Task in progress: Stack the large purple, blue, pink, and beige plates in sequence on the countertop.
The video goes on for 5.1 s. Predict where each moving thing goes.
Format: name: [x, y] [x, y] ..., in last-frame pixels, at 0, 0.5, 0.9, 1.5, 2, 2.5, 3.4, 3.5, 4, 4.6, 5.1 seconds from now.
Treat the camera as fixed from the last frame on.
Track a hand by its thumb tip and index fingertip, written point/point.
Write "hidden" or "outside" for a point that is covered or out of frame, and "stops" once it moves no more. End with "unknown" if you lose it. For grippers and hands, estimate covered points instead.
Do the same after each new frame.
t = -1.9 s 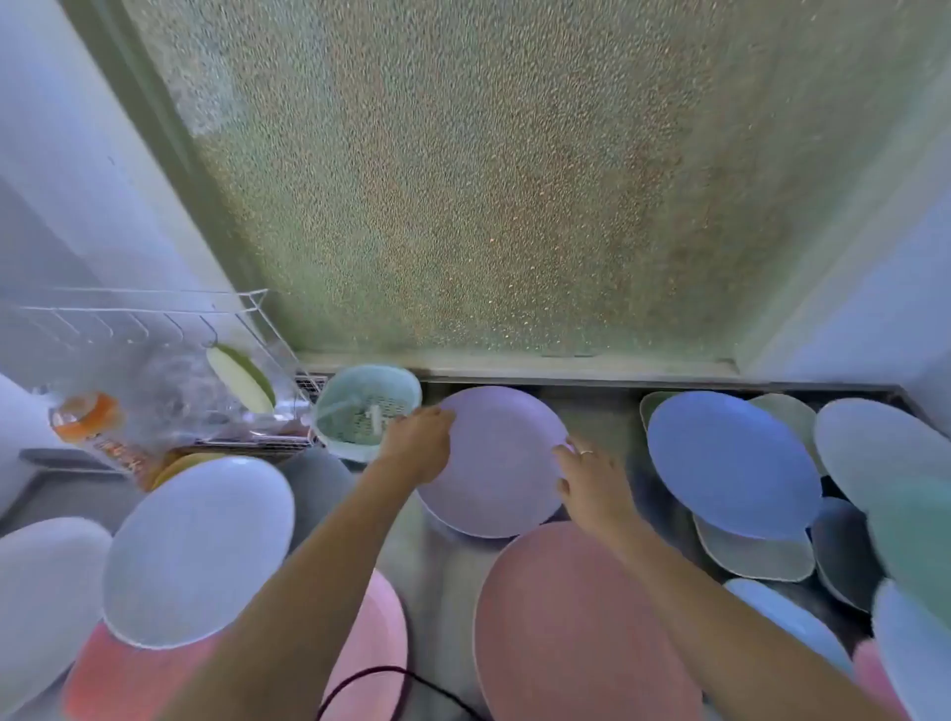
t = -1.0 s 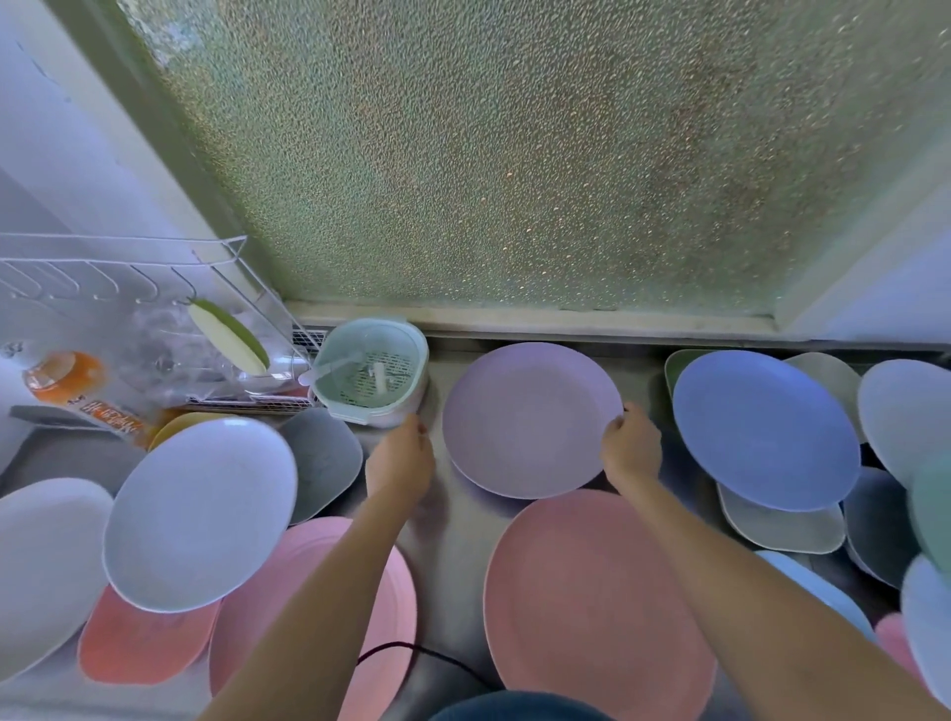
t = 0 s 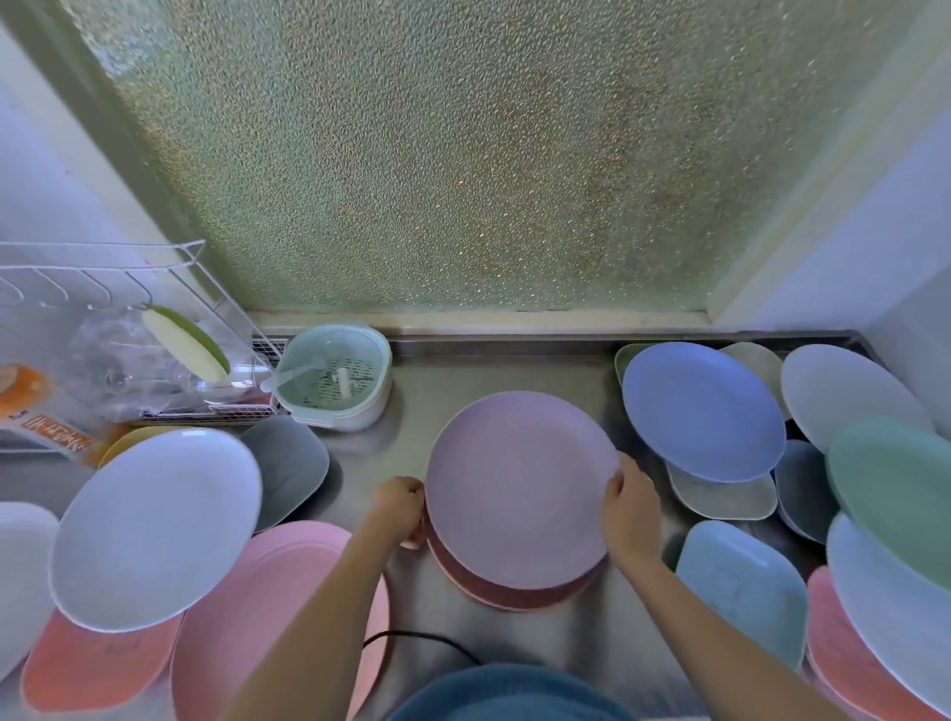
large purple plate: [523, 489] [512, 510] [515, 511] [520, 511] [518, 524] [526, 511] [526, 511] [525, 511] [526, 510] [525, 502] [525, 502]
large blue plate: [703, 412] [703, 412] [703, 412] [623, 409] [538, 488] [524, 505] stops
large pink plate: [279, 630] [279, 630] [279, 630] [279, 630] [279, 630] [279, 630] [279, 630] [279, 630] [279, 630] [279, 630] [350, 589]
left hand: [414, 493]/[421, 511] [420, 477]/[418, 492] [420, 476]/[417, 488] [427, 488]/[432, 510] [434, 488]/[435, 514] [435, 495]/[438, 520] [440, 506]/[437, 523] [443, 506]/[437, 523] [444, 509]/[437, 526] [262, 571]/[277, 556] [246, 558]/[254, 562]
right hand: [619, 478]/[612, 456] [593, 485]/[606, 478] [669, 478]/[679, 452] [619, 476]/[610, 471] [578, 571]/[552, 567] [547, 601]/[533, 594] [553, 596]/[542, 599] [553, 598]/[543, 602] [541, 578]/[544, 581] [369, 571]/[387, 540] [413, 514]/[395, 496]

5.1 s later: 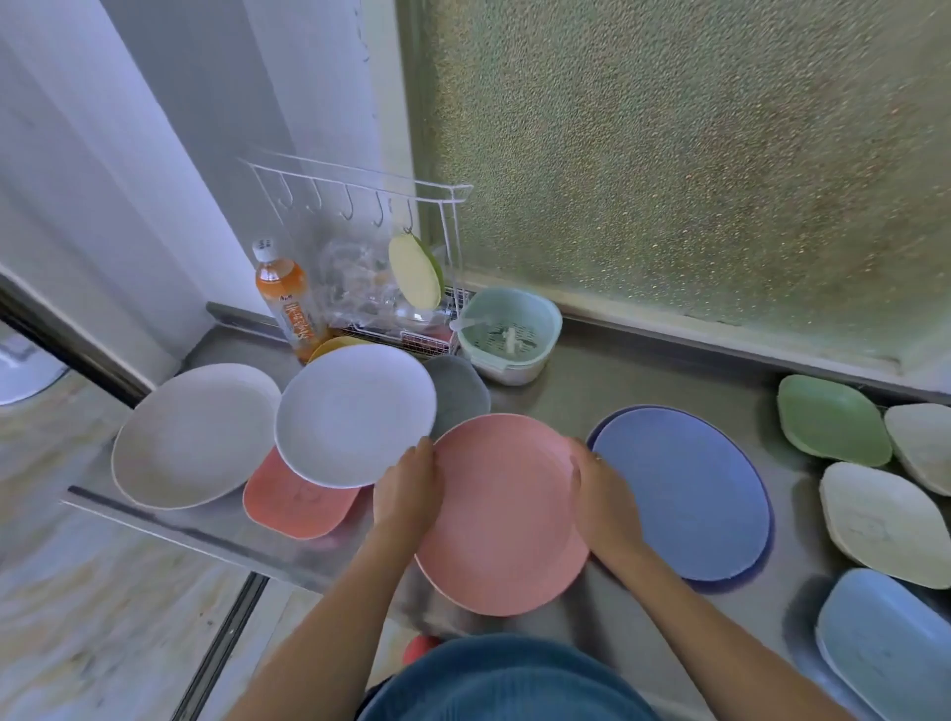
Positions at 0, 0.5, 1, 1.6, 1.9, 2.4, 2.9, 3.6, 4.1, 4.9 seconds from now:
large pink plate: [501, 513] [679, 493] [675, 492] [658, 495] [657, 495] [659, 475] stops
large beige plate: [196, 436] [196, 436] [196, 436] [196, 436] [196, 436] [196, 436] [196, 436] [184, 436] [287, 382] [666, 477]
left hand: [426, 458]/[427, 464] [590, 450]/[575, 467] [591, 459]/[584, 466] [575, 460]/[571, 464] [584, 470]/[568, 471] [362, 451]/[352, 444] [151, 502]/[109, 504] [89, 512]/[91, 499] [197, 441]/[195, 439] [588, 462]/[575, 452]
right hand: [577, 463]/[559, 445] [790, 492]/[775, 471] [787, 485]/[780, 456] [766, 493]/[764, 457] [751, 492]/[743, 457] [448, 452]/[432, 433] [226, 467]/[206, 456] [189, 438]/[189, 415] [362, 383]/[365, 327] [766, 484]/[760, 469]

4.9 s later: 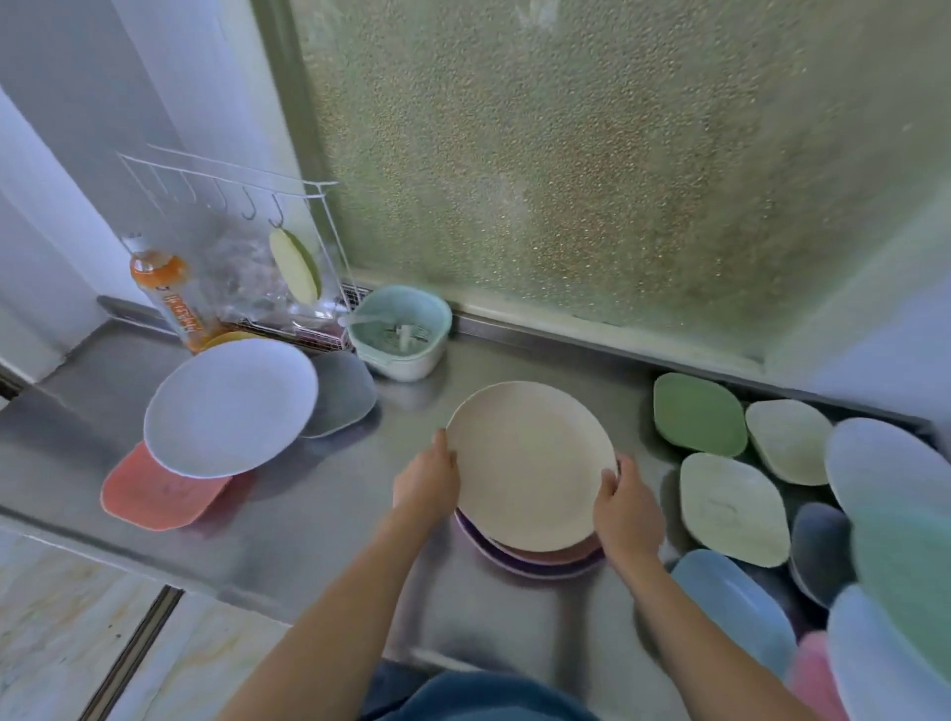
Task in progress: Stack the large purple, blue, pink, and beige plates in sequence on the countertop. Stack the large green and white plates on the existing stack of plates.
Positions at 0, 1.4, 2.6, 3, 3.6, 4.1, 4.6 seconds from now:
large purple plate: [532, 498] [532, 498] [532, 498] [532, 498] [456, 492] [447, 486] [447, 486]
large green plate: [909, 587] outside [549, 467] [542, 475] [455, 467] [436, 465] [436, 465]
left hand: [449, 450]/[442, 442] [610, 453]/[615, 433] [469, 436]/[467, 418] [465, 448]/[463, 421] [370, 455]/[368, 421] [171, 417]/[161, 395] [139, 425]/[147, 407]
right hand: [613, 469]/[614, 457] [906, 626]/[868, 609] [631, 485]/[619, 524] [623, 494]/[621, 521] [532, 469]/[534, 459] [324, 423]/[334, 399] [298, 427]/[313, 422]

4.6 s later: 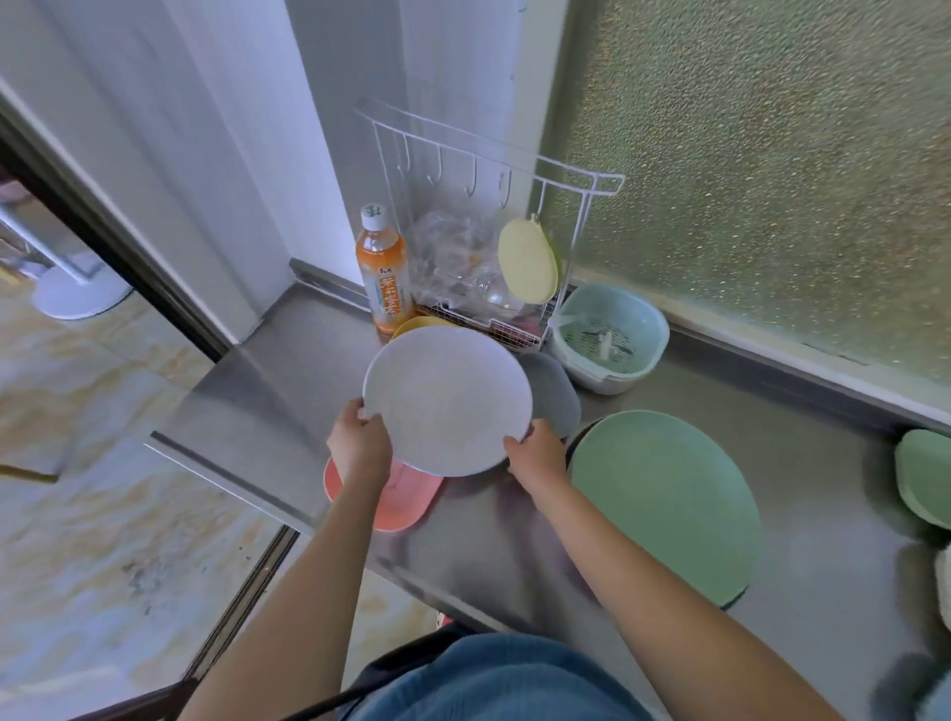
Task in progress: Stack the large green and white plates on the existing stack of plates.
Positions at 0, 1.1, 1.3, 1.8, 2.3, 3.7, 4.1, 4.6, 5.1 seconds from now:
large purple plate: [654, 514] [654, 514] [654, 514] [654, 514] [825, 579] [842, 579] stops
large white plate: [447, 400] [652, 504] [644, 502] [700, 511] [821, 549] [820, 555] [820, 555] [820, 555] hidden
white round plate: outside outside outside outside outside outside [906, 539] [877, 565] [864, 565]
left hand: [369, 421]/[367, 398] [582, 465]/[559, 507] [579, 468]/[564, 451] [641, 479]/[628, 457] [766, 511]/[749, 485] [768, 511]/[752, 483] [798, 476]/[819, 498] [774, 537]/[767, 483] [795, 535]/[781, 476]
right hand: [508, 438]/[517, 432] [759, 535]/[756, 505] [753, 529]/[753, 503] [818, 538]/[822, 523] outside outside outside outside outside

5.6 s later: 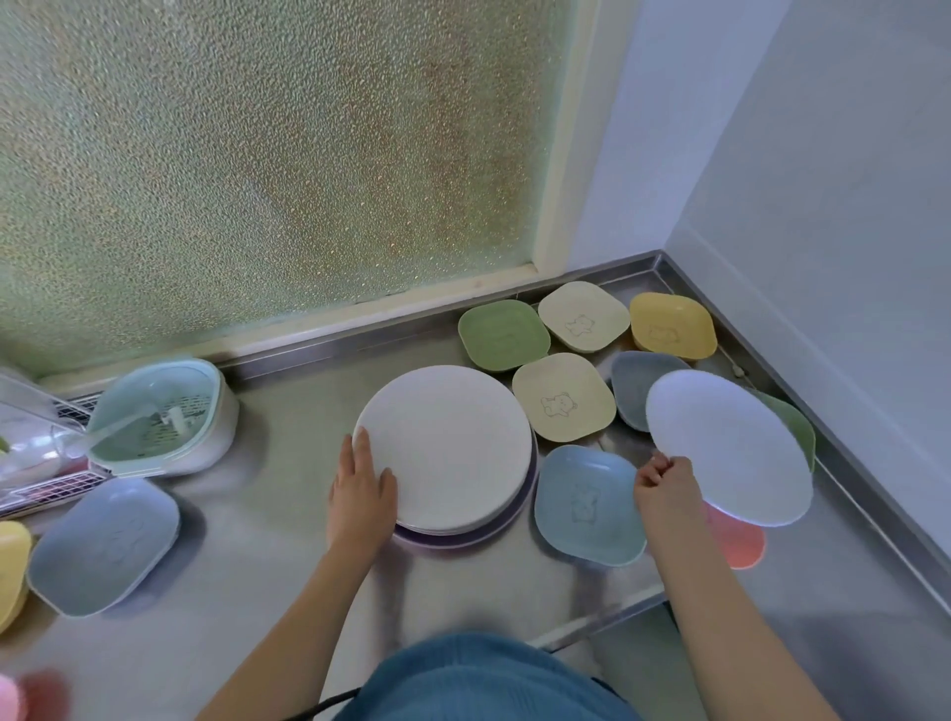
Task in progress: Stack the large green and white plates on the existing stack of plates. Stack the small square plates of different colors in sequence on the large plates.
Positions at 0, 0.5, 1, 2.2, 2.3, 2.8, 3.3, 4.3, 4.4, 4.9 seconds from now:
white round plate: [728, 447] [470, 401] [448, 440] stops
small light blue square plate: [591, 504] [591, 504] [591, 504] [593, 508] [595, 506] [595, 453] [459, 430] [447, 432] stops
small cream square plate: [563, 397] [563, 397] [563, 397] [563, 397] [563, 397] [563, 397] [563, 397] [565, 396] [566, 397] [534, 360]
left hand: [383, 468]/[358, 429] [351, 438]/[368, 435] [355, 463]/[359, 429] [365, 465]/[353, 421] [364, 465]/[353, 421] [363, 467]/[351, 422] [366, 463]/[352, 423] [385, 447]/[369, 418] [386, 449]/[369, 421] [388, 454]/[390, 438]
right hand: [654, 468]/[669, 471] [517, 449]/[514, 465] [517, 462]/[535, 491] [534, 535]/[549, 520] [543, 534]/[548, 525] [575, 519]/[568, 505] [490, 483]/[484, 483] [569, 459]/[566, 441] [567, 450]/[567, 446] [556, 419]/[554, 423]

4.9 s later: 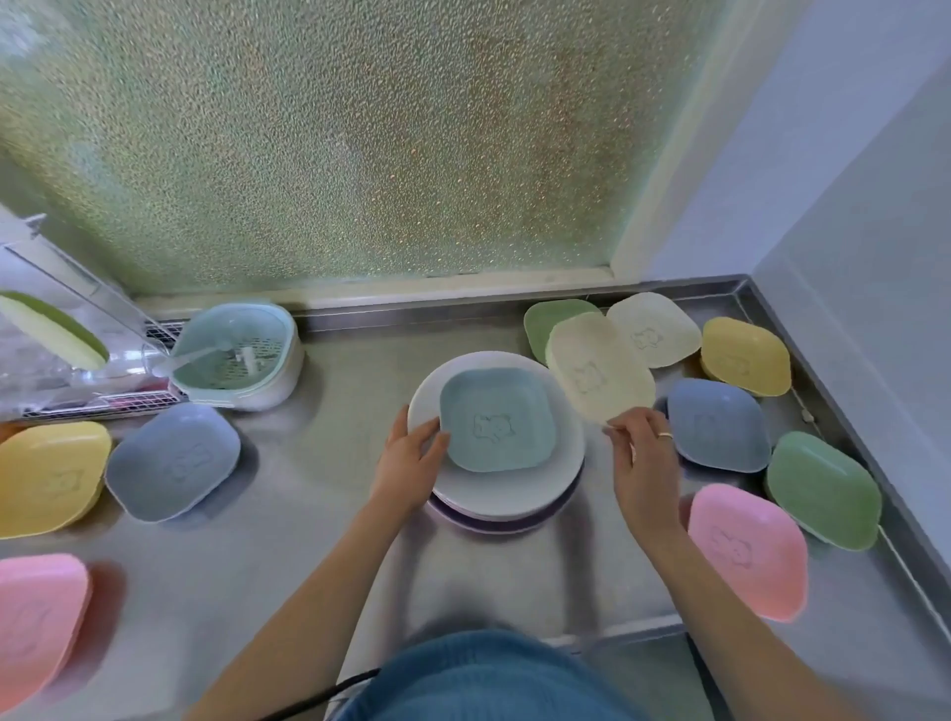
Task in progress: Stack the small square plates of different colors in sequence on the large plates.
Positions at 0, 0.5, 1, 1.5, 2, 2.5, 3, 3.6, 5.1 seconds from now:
small cream square plate: [600, 367] [509, 404] [496, 417] [498, 420] [498, 420] [498, 420] hidden hidden hidden
small gray square plate: [718, 425] [718, 425] [718, 425] [718, 425] [679, 400] [584, 428] [571, 428] [571, 428] hidden
small olive green square plate: [557, 324] [557, 324] [557, 324] [557, 324] [557, 324] [557, 324] [557, 324] [572, 332] [558, 424]
left hand: [443, 431]/[445, 416] [450, 408]/[443, 381] [454, 442]/[444, 390] [424, 401]/[414, 389] [436, 417]/[442, 390] [489, 405]/[499, 390] [469, 380]/[474, 384] [502, 377]/[503, 378] [515, 428]/[519, 379]
right hand: [616, 430]/[613, 434] [552, 457]/[550, 450] [547, 433]/[552, 378] [678, 465]/[693, 450] [690, 433]/[681, 431] [567, 479]/[562, 478] [615, 374]/[606, 389] [605, 354]/[602, 367] [678, 510]/[710, 492]

